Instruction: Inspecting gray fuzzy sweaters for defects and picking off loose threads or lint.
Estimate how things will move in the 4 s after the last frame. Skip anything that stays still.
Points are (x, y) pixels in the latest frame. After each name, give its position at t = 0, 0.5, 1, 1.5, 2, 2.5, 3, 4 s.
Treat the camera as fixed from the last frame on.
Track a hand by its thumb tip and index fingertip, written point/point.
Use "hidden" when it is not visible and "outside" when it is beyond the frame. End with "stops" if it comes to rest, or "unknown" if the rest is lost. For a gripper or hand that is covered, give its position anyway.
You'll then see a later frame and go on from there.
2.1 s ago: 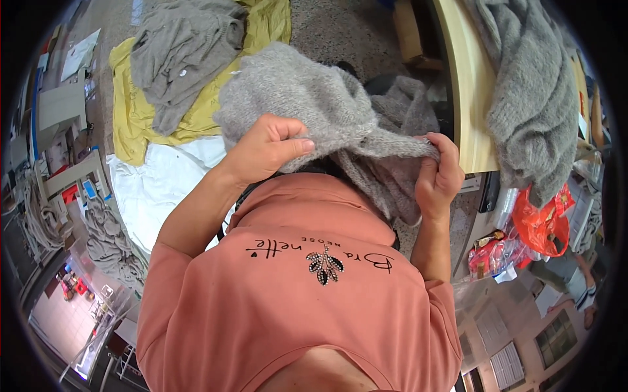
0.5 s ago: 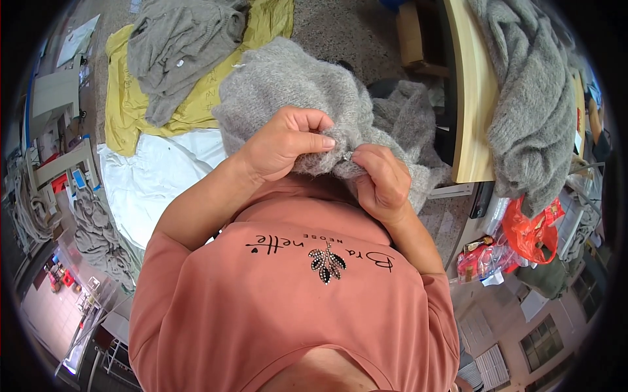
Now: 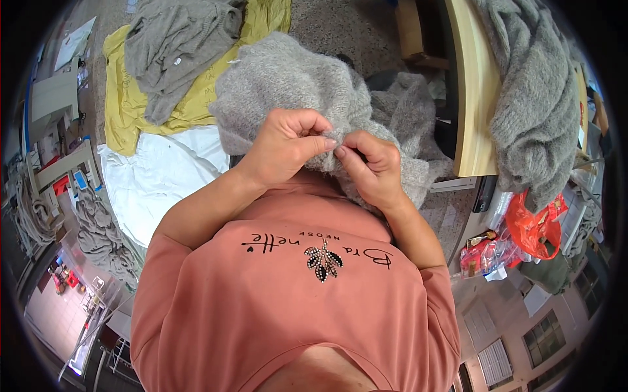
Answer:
left hand: (331, 142)/(334, 138) (329, 144)/(331, 142) (344, 137)/(347, 139) (340, 148)/(344, 151) (338, 147)/(345, 139) (334, 141)/(343, 134) (336, 137)/(350, 134) (325, 140)/(328, 136)
right hand: (337, 154)/(343, 152) (344, 145)/(347, 147) (354, 189)/(347, 175) (357, 165)/(351, 156) (369, 156)/(354, 143) (366, 155)/(359, 142) (365, 150)/(362, 139) (394, 126)/(393, 112)

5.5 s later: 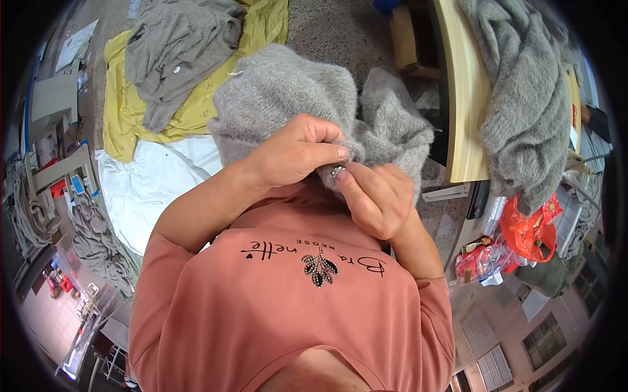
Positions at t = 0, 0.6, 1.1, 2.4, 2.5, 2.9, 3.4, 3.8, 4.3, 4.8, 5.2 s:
gray fuzzy sweater: (319, 103) (317, 104) (317, 107) (313, 113) (313, 113) (313, 106) (312, 111) (311, 128) (199, 77) (91, 51) (187, 49)
gray fuzzy sweater: (526, 120) (526, 120) (526, 120) (526, 120) (526, 120) (526, 120) (526, 120) (526, 120) (526, 120) (526, 120) (538, 106)
left hand: (344, 155)/(346, 161) (330, 154)/(329, 151) (326, 155)/(329, 153) (322, 154)/(323, 152) (323, 153)/(324, 150) (323, 143)/(326, 140) (328, 156)/(333, 155) (342, 130)/(343, 114) unknown
right hand: (350, 183)/(348, 175) (347, 164)/(340, 154) (349, 166)/(341, 154) (349, 167)/(342, 153) (349, 167)/(342, 153) (349, 156)/(343, 144) (351, 156)/(347, 145) (338, 208)/(329, 199) (337, 175)/(330, 154) (320, 178)/(321, 168) (348, 176)/(356, 173)

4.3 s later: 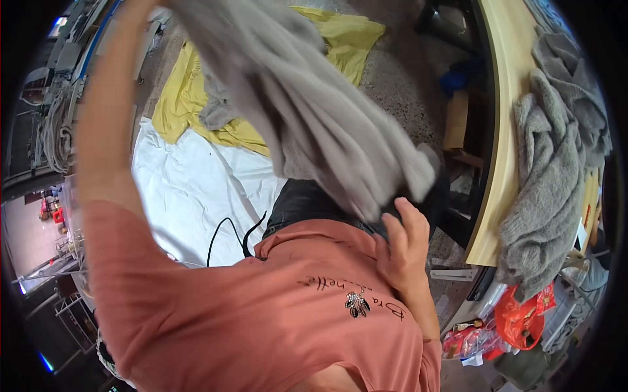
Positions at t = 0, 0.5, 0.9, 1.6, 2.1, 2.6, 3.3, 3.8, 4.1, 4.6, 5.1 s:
gray fuzzy sweater: (297, 108) (208, 27) (284, 65) stops
gray fuzzy sweater: (543, 186) (543, 186) (544, 205) (483, 192) (454, 219) (390, 226) (414, 255) (393, 232) (373, 220) (403, 233) (390, 215)
right hand: (384, 236)/(389, 218) (368, 233)/(372, 225) (390, 240)/(399, 239) (468, 246)/(482, 239) (462, 267)/(466, 255) (401, 270)/(419, 245) (382, 294)/(376, 278) (425, 270)/(418, 269) (424, 197)/(433, 190) (375, 280)/(381, 273) (454, 266)/(462, 268)

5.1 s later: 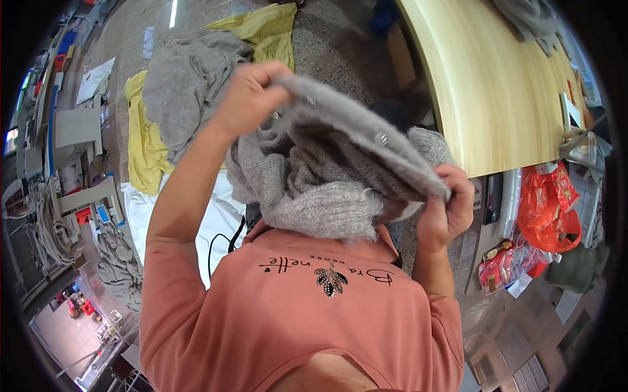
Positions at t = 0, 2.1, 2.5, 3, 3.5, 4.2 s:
gray fuzzy sweater: (329, 167) (354, 246) (360, 184) (342, 172) (320, 166) (310, 147)
left hand: (294, 101)/(296, 98) (41, 138)/(40, 101) (375, 194)/(375, 179) (328, 171)/(323, 160) (327, 155)/(331, 150) (349, 174)/(349, 168)
right hand: (424, 186)/(434, 184) (561, 269)/(569, 252) (396, 195)/(397, 178) (386, 176)/(386, 173) (407, 173)/(403, 155) (355, 170)/(353, 164)

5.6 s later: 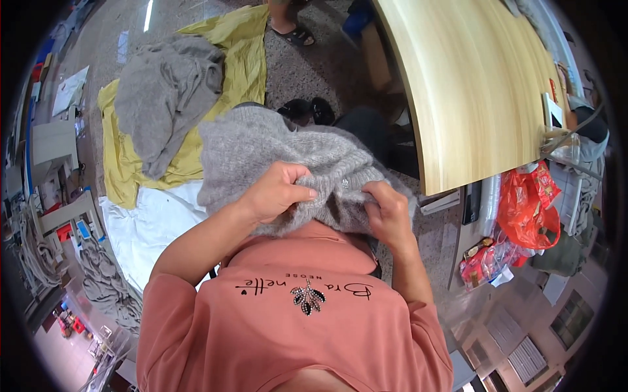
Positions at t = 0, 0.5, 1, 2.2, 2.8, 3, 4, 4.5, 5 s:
gray fuzzy sweater: (299, 162) (284, 161) (282, 156) (279, 152) (280, 149) (282, 150) (275, 154) (263, 160) (265, 156)
left hand: (315, 192)/(322, 186) (336, 186)/(340, 185) (322, 181)/(330, 173) (307, 169)/(307, 169) (312, 175)/(313, 175) (314, 171)/(317, 175) (333, 182)/(331, 187) (327, 190)/(331, 182) (317, 183)/(321, 178)
right hand: (374, 201)/(366, 187) (349, 201)/(343, 194) (352, 192)/(337, 174) (369, 173)/(365, 159) (322, 183)/(323, 174) (343, 179)/(343, 166) (333, 202)/(330, 195) (343, 194)/(334, 189) (341, 190)/(329, 177)

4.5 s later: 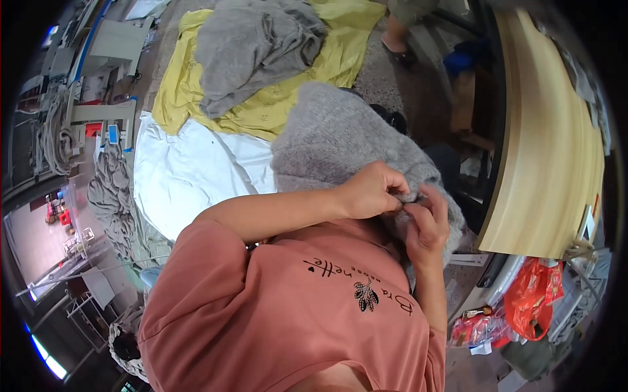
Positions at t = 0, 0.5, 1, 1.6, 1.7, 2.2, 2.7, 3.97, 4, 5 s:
gray fuzzy sweater: (353, 152) (356, 149) (358, 149) (361, 149) (362, 150) (364, 152) (366, 156) (372, 158) stops
left hand: (399, 205)/(404, 200) (393, 195)/(399, 193) (393, 192)/(393, 188) (399, 180)/(395, 177) (399, 180)/(396, 177) (403, 199)/(396, 200) (397, 210)/(392, 200) (395, 220)/(395, 216) (396, 221)/(394, 217) (392, 216)/(390, 216)
right hand: (411, 215)/(410, 207) (408, 210)/(404, 194) (407, 209)/(405, 197) (407, 202)/(405, 193) (405, 200)/(406, 196) (417, 213)/(417, 200) (413, 220)/(408, 202) (411, 236)/(404, 225) (411, 237)/(404, 226) (405, 233)/(411, 217)

